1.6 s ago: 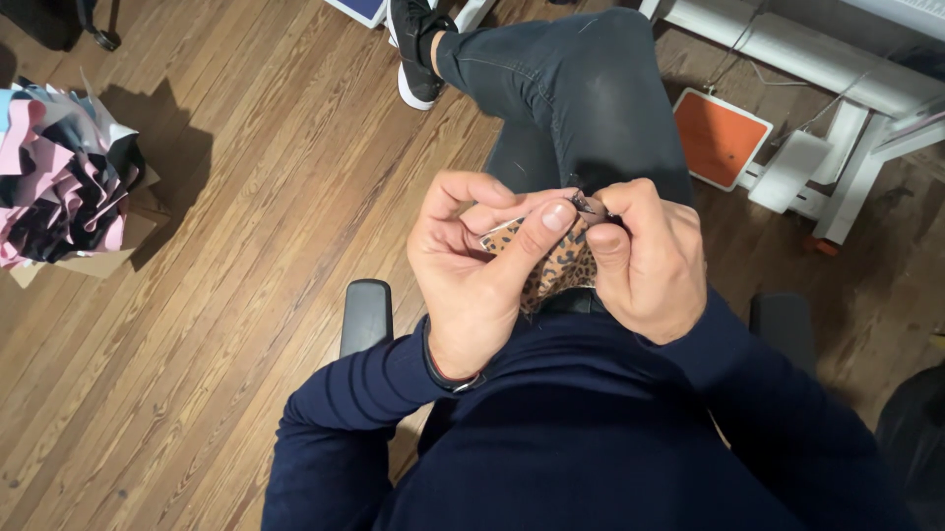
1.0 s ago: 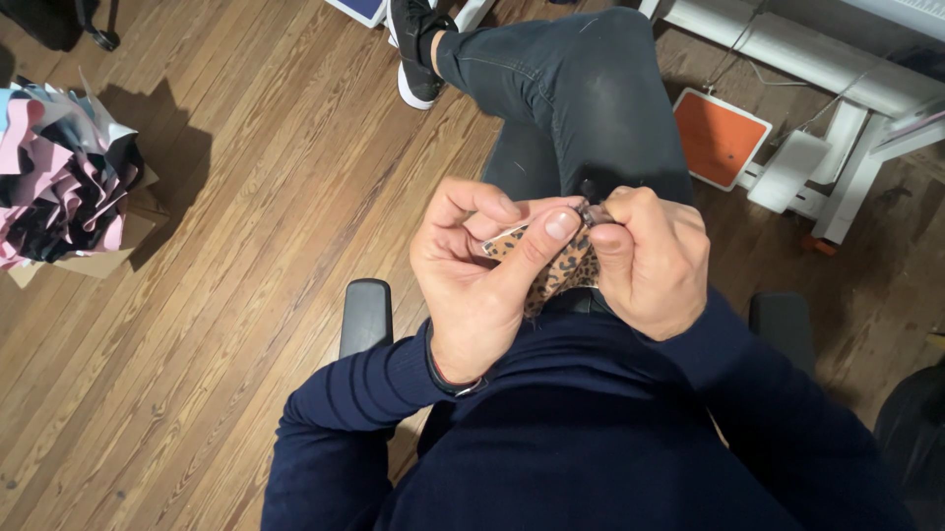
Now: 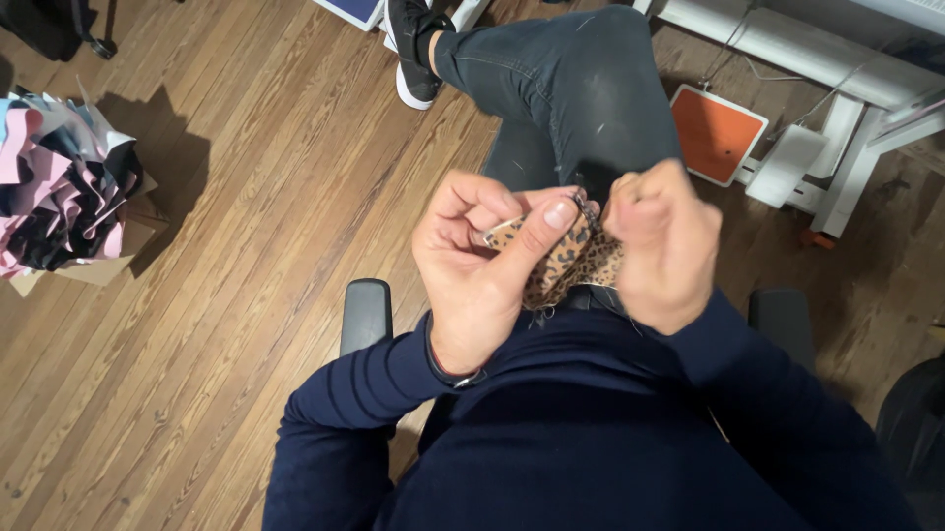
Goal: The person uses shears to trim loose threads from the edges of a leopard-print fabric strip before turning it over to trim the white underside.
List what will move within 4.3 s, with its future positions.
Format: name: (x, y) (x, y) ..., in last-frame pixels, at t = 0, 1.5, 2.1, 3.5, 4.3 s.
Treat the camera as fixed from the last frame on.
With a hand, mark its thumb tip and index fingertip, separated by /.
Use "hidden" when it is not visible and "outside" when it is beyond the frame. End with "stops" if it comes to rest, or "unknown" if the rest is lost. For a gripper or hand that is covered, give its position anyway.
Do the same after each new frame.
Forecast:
leopard-print fabric strip with white underside: (567, 261) (551, 31) (567, 66) (584, 93) (586, 98)
left hand: (554, 213)/(517, 210) (581, 138)/(596, 116) (596, 162)/(589, 151) (606, 177)/(597, 182) (612, 190)/(604, 195)

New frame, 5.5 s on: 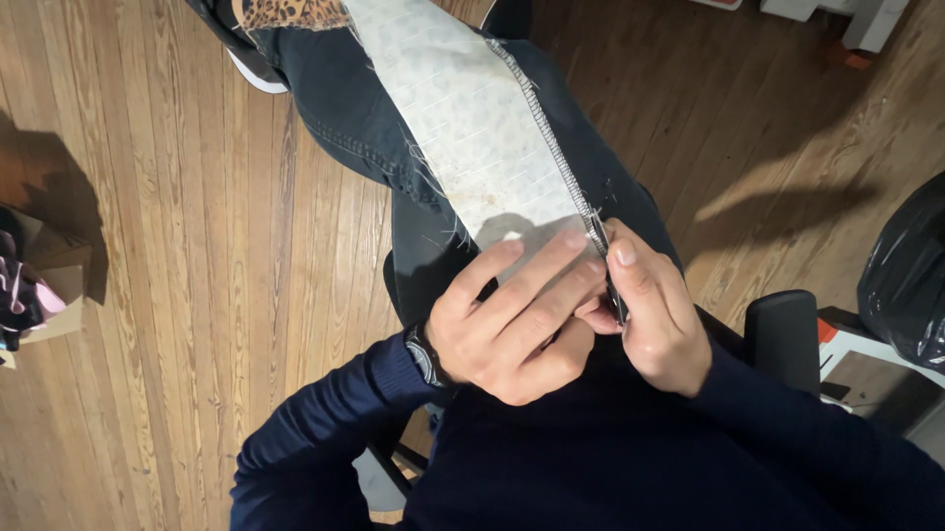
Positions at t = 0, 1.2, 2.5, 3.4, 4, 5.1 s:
leopard-print fabric strip with white underside: (475, 125) (477, 137) (484, 139) (486, 145) (489, 149) (490, 154)
left hand: (586, 307)/(565, 319) (592, 310)/(571, 322) (576, 329)/(567, 340) (577, 340)/(569, 349) (578, 347)/(568, 355) (580, 359)/(571, 368)
right hand: (622, 242)/(594, 282) (616, 236)/(598, 287) (619, 230)/(609, 287) (616, 231)/(605, 286) (629, 236)/(604, 270) (624, 262)/(612, 258)

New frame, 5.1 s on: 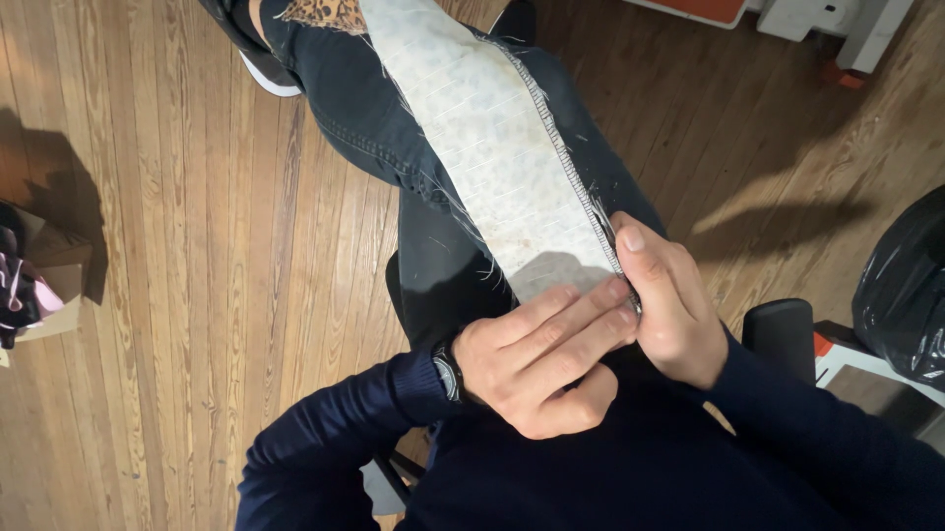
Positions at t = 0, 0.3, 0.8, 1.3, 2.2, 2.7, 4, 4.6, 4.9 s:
leopard-print fabric strip with white underside: (499, 150) (500, 149) (503, 151) (508, 150) (504, 152) (498, 156) (433, 159) (442, 163) (441, 164)
small metal thread snips: (622, 265) (628, 279) (626, 263) (623, 246) (634, 240) (640, 236) (579, 233) (596, 251) (592, 252)
left hand: (588, 357)/(579, 365) (592, 362)/(585, 368) (604, 354)/(588, 365) (604, 346)/(585, 367) (605, 354)/(587, 371) (627, 342)/(588, 363) (524, 213)/(466, 156) (538, 214)/(476, 166) (540, 216)/(478, 168)
right hand: (632, 260)/(618, 256) (641, 249)/(622, 278) (628, 222)/(623, 272) (637, 224)/(629, 272) (621, 221)/(616, 271) (661, 204)/(622, 251) (585, 220)/(566, 248) (589, 212)/(567, 245) (587, 212)/(563, 242)

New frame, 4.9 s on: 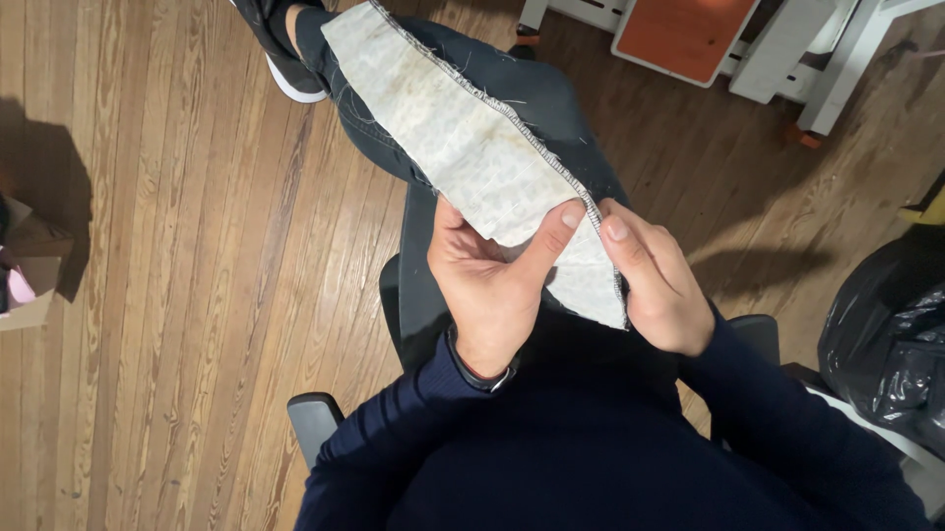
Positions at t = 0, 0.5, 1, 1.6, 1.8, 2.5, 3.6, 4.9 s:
small metal thread snips: (611, 258) (610, 247) (611, 245) (612, 246) (611, 257) (609, 260) (609, 257) (605, 276)
left hand: (572, 215)/(518, 169) (571, 216)/(513, 166) (575, 225)/(520, 176) (560, 214)/(525, 188) (565, 215)/(524, 185) (569, 214)/(512, 174) (567, 234)/(520, 198) (572, 231)/(520, 191)
right hand: (610, 219)/(582, 249) (618, 218)/(577, 247) (609, 212)/(599, 256) (618, 217)/(599, 263) (613, 218)/(583, 256) (611, 224)/(591, 255) (617, 227)/(599, 266) (612, 253)/(601, 283)

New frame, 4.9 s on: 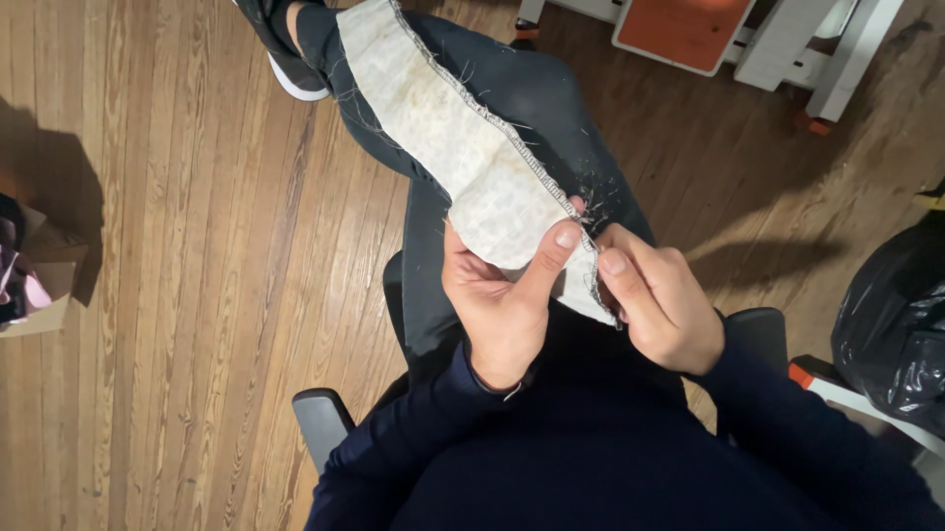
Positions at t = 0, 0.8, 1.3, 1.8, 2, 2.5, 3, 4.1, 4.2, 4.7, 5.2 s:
small metal thread snips: (604, 273) (605, 255) (604, 258) (606, 259) (607, 260) (621, 235) (603, 251) (596, 241) (596, 245) (595, 245) (606, 233)
left hand: (569, 229)/(517, 189) (577, 231)/(530, 188) (580, 229)/(537, 192) (581, 230)/(538, 193) (581, 230)/(536, 192) (577, 230)/(531, 192) (557, 222)/(540, 197) (548, 213)/(555, 197) (549, 215)/(555, 197) (560, 223)/(562, 200) (540, 217)/(552, 203)
right hand: (611, 250)/(600, 280) (611, 235)/(599, 275) (607, 226)/(586, 263) (608, 226)/(599, 268) (615, 229)/(600, 272) (634, 210)/(612, 257) (611, 222)/(605, 267) (603, 219)/(602, 263) (602, 219)/(595, 256) (598, 216)/(579, 248) (617, 210)/(610, 264)

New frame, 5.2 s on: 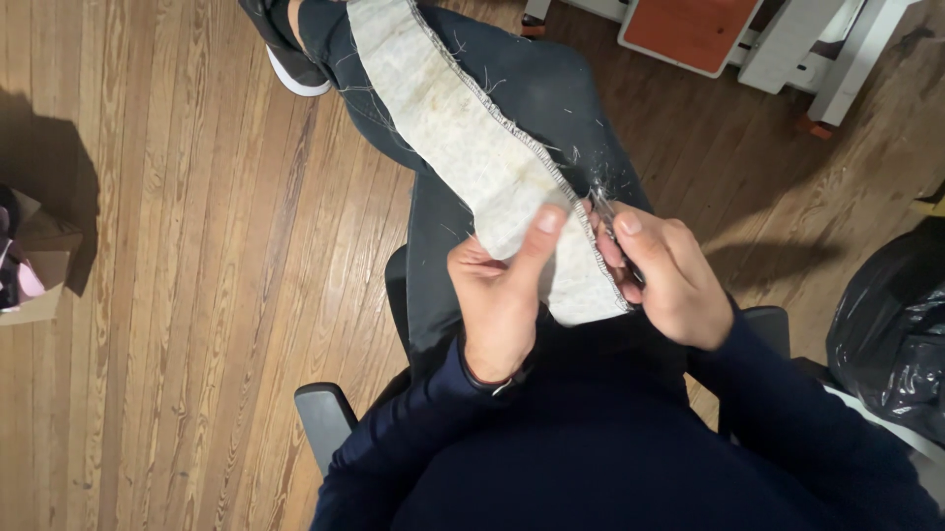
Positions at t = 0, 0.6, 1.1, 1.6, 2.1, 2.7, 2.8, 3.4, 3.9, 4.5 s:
leopard-print fabric strip with white underside: (487, 159) (479, 167) (491, 168) (506, 172) (518, 185) (513, 204) (513, 205) (481, 191) stops
small metal thread snips: (614, 233) (689, 190) (634, 194) (650, 203) (679, 228) (631, 178) (630, 180) (567, 234) (570, 229) (586, 234)
left hand: (551, 214)/(563, 201) (557, 218)/(570, 201) (580, 234)/(568, 205) (522, 189)/(522, 179) (502, 182)/(490, 160) (490, 183)/(469, 149) (497, 185)/(474, 148) (511, 192)/(476, 164) (507, 195)/(473, 169) (502, 196)/(470, 175)
right hand: (626, 209)/(617, 264) (702, 189)/(648, 203) (594, 215)/(590, 221) (607, 231)/(608, 228) (649, 253)/(653, 251) (648, 182)/(609, 197) (644, 187)/(609, 196) (568, 241)/(547, 259) (569, 233)/(547, 254) (585, 225)/(557, 243)

